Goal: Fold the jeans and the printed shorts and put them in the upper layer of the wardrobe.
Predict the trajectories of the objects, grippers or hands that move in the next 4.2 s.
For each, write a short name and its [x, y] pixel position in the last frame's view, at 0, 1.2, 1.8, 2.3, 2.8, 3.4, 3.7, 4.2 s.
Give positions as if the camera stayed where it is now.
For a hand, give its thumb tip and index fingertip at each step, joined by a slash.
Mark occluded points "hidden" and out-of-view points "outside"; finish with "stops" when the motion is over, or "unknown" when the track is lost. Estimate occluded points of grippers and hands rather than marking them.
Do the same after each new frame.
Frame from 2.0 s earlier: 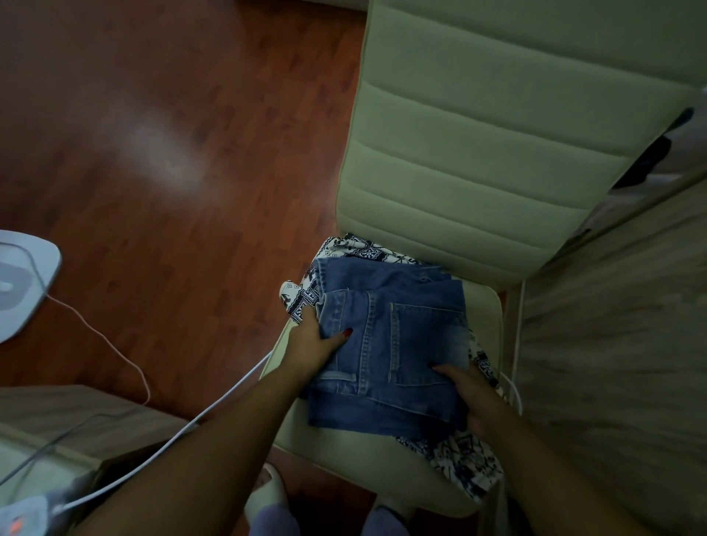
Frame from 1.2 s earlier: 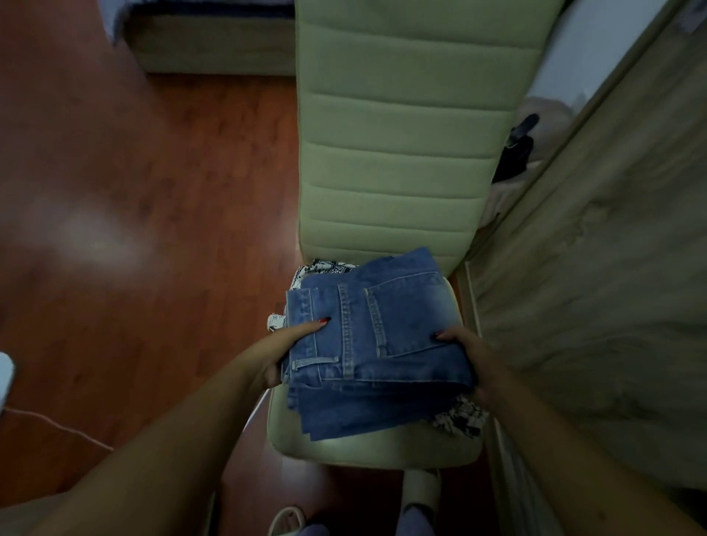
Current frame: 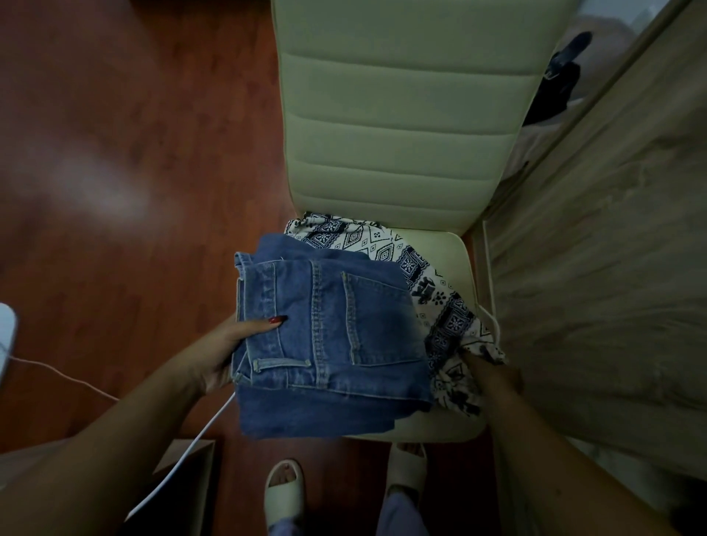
folded blue jeans: [329, 337] [362, 361] [337, 430] [337, 430] [337, 430] [337, 430] [337, 430] [413, 293]
black and white printed shorts: [425, 293] [529, 242] [420, 272] [370, 285] [408, 325] [335, 319] [339, 320] [362, 336]
left hand: [284, 336]/[296, 311] [320, 338]/[298, 324] unknown
right hand: [458, 351]/[481, 367] [609, 182]/[574, 155] unknown

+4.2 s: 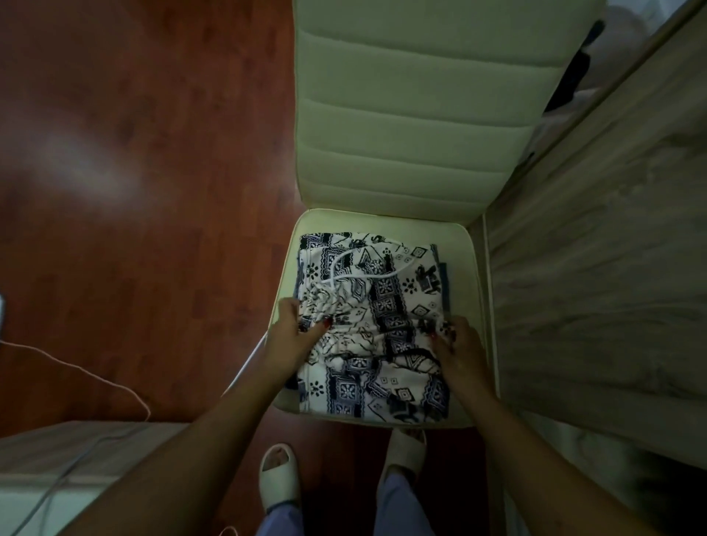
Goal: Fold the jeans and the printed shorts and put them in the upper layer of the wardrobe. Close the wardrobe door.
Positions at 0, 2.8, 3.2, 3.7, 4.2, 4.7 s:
wooden sliding wardrobe door: [608, 254] [608, 254] [608, 254] [608, 254] hidden outside

